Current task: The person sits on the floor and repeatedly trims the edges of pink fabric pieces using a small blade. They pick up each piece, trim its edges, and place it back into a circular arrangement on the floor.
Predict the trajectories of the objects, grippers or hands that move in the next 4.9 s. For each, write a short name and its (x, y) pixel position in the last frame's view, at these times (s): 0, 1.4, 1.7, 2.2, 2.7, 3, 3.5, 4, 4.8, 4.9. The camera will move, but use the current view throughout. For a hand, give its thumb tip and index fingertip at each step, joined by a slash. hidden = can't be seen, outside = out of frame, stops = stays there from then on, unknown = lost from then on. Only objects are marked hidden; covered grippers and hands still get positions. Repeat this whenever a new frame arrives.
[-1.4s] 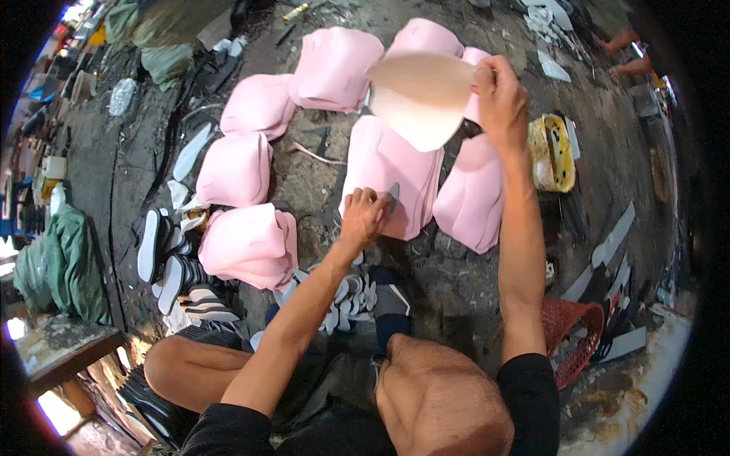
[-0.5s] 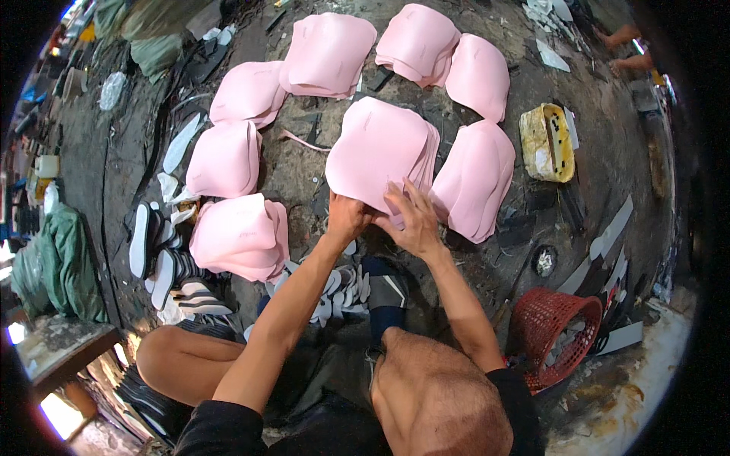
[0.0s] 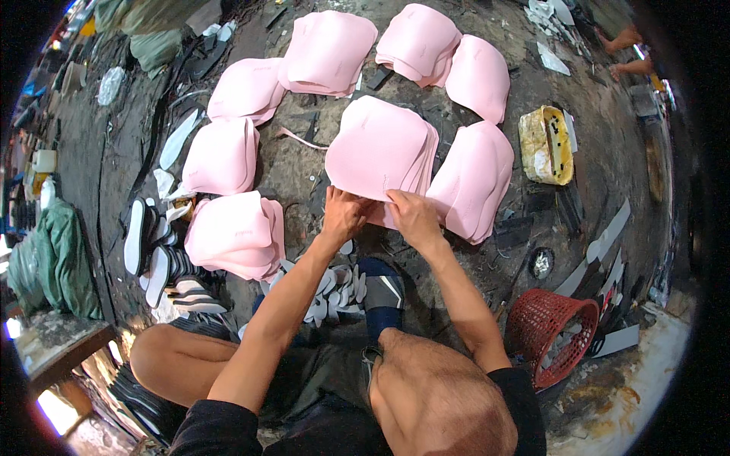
wide pink sheet: (375, 146) (371, 153) (382, 149) (390, 91) (376, 138) (371, 142) (370, 147) (371, 150) (367, 176) (373, 180)
small gray cutout: hidden (342, 238) (339, 213) (392, 190) (385, 188) hidden hidden hidden hidden hidden
left hand: (369, 207)/(377, 194) (346, 246)/(335, 235) (340, 222)/(327, 209) (388, 202)/(385, 190) (375, 210)/(381, 190) (376, 206)/(379, 184) (381, 214)/(379, 200) (362, 191)/(342, 187) (356, 214)/(343, 206) (355, 215)/(343, 205)
right hand: (391, 199)/(393, 191) (408, 155)/(426, 150) (396, 204)/(395, 191) (431, 155)/(431, 146) (402, 178)/(402, 175) (395, 193)/(394, 187) (389, 197)/(388, 189) (393, 205)/(394, 199) (391, 200)/(387, 183) (398, 206)/(393, 181)

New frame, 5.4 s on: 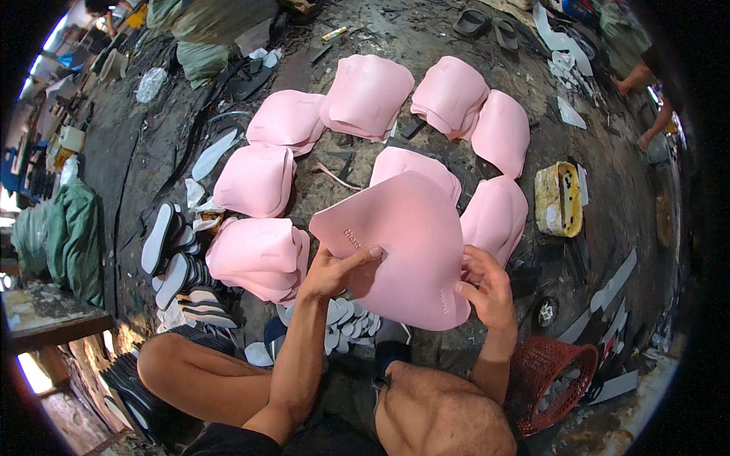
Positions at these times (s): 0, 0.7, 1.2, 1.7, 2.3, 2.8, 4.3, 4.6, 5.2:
wide pink sheet: (401, 245) (362, 83) (360, 95) stops
wide pink sheet: (413, 163) (413, 163) (413, 163) (488, 115) (401, 202) (404, 201) (401, 188) (398, 191) (396, 214)
small gray cutout: hidden hidden (335, 280) (340, 274) (396, 268) (374, 247) (401, 239) hidden hidden
left hand: (375, 250)/(368, 222) (296, 228)/(279, 214) (331, 288)/(330, 284) (336, 281)/(332, 269) (387, 276)/(387, 266) (369, 257)/(369, 252) (398, 259)/(398, 246) (384, 234)/(370, 224) (379, 249)/(376, 241)
right hand: (455, 285)/(459, 248) (382, 114)/(392, 96) (400, 261)/(401, 241) (515, 115)/(514, 110) (395, 257)/(393, 249) (416, 243)/(420, 237) (409, 235)/(410, 230) (406, 243)/(407, 236) (418, 234)/(410, 226)

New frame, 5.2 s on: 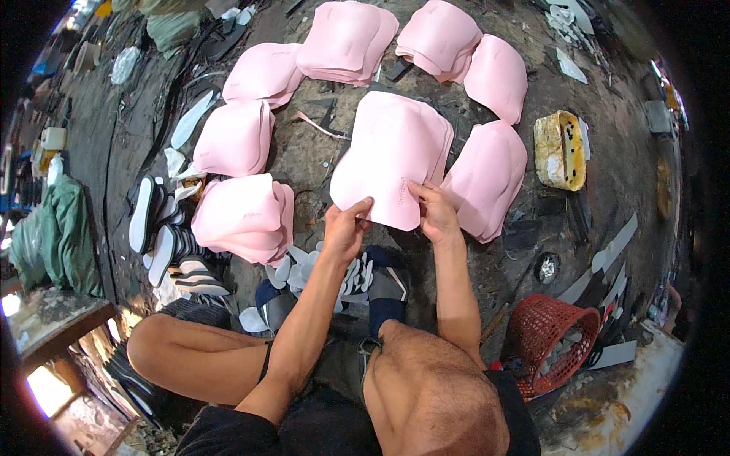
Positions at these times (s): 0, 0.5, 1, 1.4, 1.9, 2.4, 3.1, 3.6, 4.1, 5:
wide pink sheet: (384, 162) (368, 147) (391, 140) (391, 140) (391, 140) (422, 90) (383, 127) (381, 127) (375, 133) (418, 167)
small gray cutout: hidden hidden hidden (366, 251) (360, 237) (393, 170) (388, 170) (387, 178) hidden hidden
left hand: (367, 200)/(364, 191) (277, 191)/(249, 177) (324, 259)/(321, 254) (348, 262)/(349, 252) (360, 256)/(342, 220) (386, 180)/(386, 171) (370, 195)/(386, 176) (391, 206)/(389, 193) (361, 169)/(352, 162) (353, 215)/(354, 184)
right hand: (410, 183)/(401, 174) (421, 166)/(423, 153) (405, 195)/(412, 178) (369, 230)/(369, 235) (367, 236)/(362, 219) (452, 115)/(450, 116) (417, 152)/(414, 141) (401, 168)/(400, 163) (382, 193)/(381, 168) (445, 205)/(471, 170)

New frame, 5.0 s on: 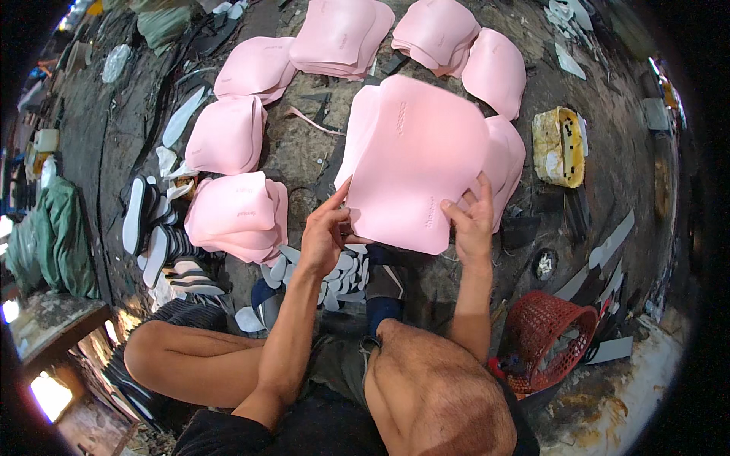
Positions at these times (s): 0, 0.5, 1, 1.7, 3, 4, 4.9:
wide pink sheet: (416, 163) (436, 141) (345, 24) (339, 32) stops
small gray cutout: hidden hidden hidden (344, 230) (345, 211) hidden hidden
left hand: (349, 213)/(351, 180) (336, 213)/(358, 159) (345, 225)/(337, 210) (350, 237)/(345, 221) (342, 219)/(339, 207) (372, 197)/(371, 190) (381, 208)/(378, 197)
right hand: (444, 203)/(471, 166) (466, 188)/(493, 153) (379, 53)/(400, 19) (391, 102)/(398, 89) (408, 201)/(414, 192) (387, 197)/(389, 178) (391, 195)/(393, 186)

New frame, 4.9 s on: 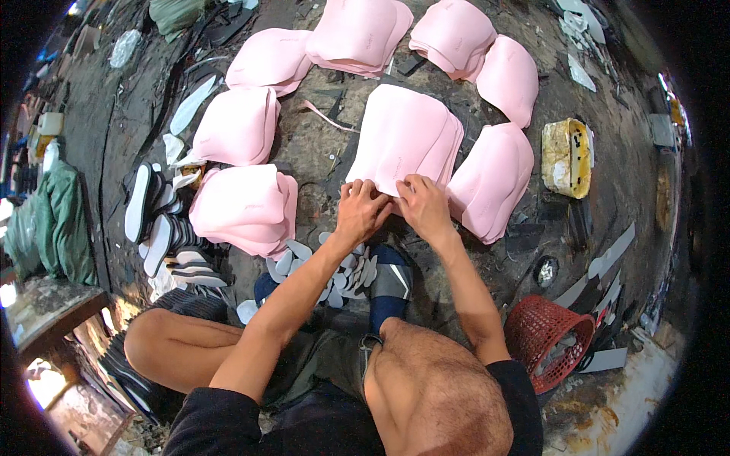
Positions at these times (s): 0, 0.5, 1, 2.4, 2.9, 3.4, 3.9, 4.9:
narrow pink sheet: (411, 142) (412, 149) (400, 182) (355, 32) stops
wide pink sheet: hidden hidden (407, 113) (511, 30) (404, 140) (440, 87) (387, 136) (386, 136)
small gray cutout: hidden hidden hidden hidden (366, 234) (395, 170) hidden hidden
left hand: (390, 207)/(387, 196) (396, 168)/(393, 162) (391, 214)/(376, 189) (352, 244)/(351, 235) (367, 244)/(358, 238) (393, 177)/(389, 173) (374, 200)/(387, 177) (369, 180)/(369, 183)
right hand: (401, 194)/(403, 186) (415, 184)/(419, 167) (416, 205)/(420, 186) (484, 86)/(473, 76) (368, 227)/(366, 216) (480, 123)/(475, 129) (397, 190)/(400, 179) (401, 198)/(401, 183)

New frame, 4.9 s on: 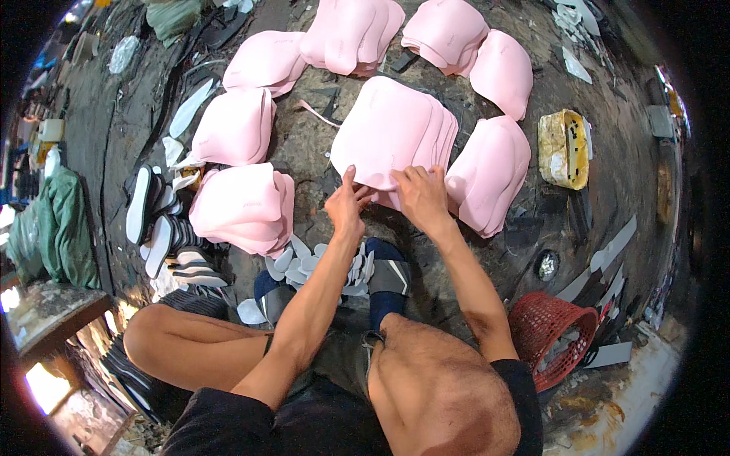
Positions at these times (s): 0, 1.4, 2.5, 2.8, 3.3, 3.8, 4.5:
wide pink sheet: (382, 133) (402, 127) (398, 122) (389, 125) (387, 126) (388, 134) (407, 23)
small gray cutout: hidden (376, 165) (399, 166) hidden hidden hidden hidden
left hand: (366, 177)/(366, 180) (371, 172)/(369, 168) (384, 187)/(399, 170) (382, 188)/(388, 171) (397, 200)/(396, 187) (378, 174)/(346, 168) outside
right hand: (398, 194)/(398, 179) (407, 188)/(414, 179) (431, 153)/(431, 153) (409, 178)/(406, 165) (408, 170)/(410, 170) (403, 181)/(407, 152) (472, 158)/(469, 149)

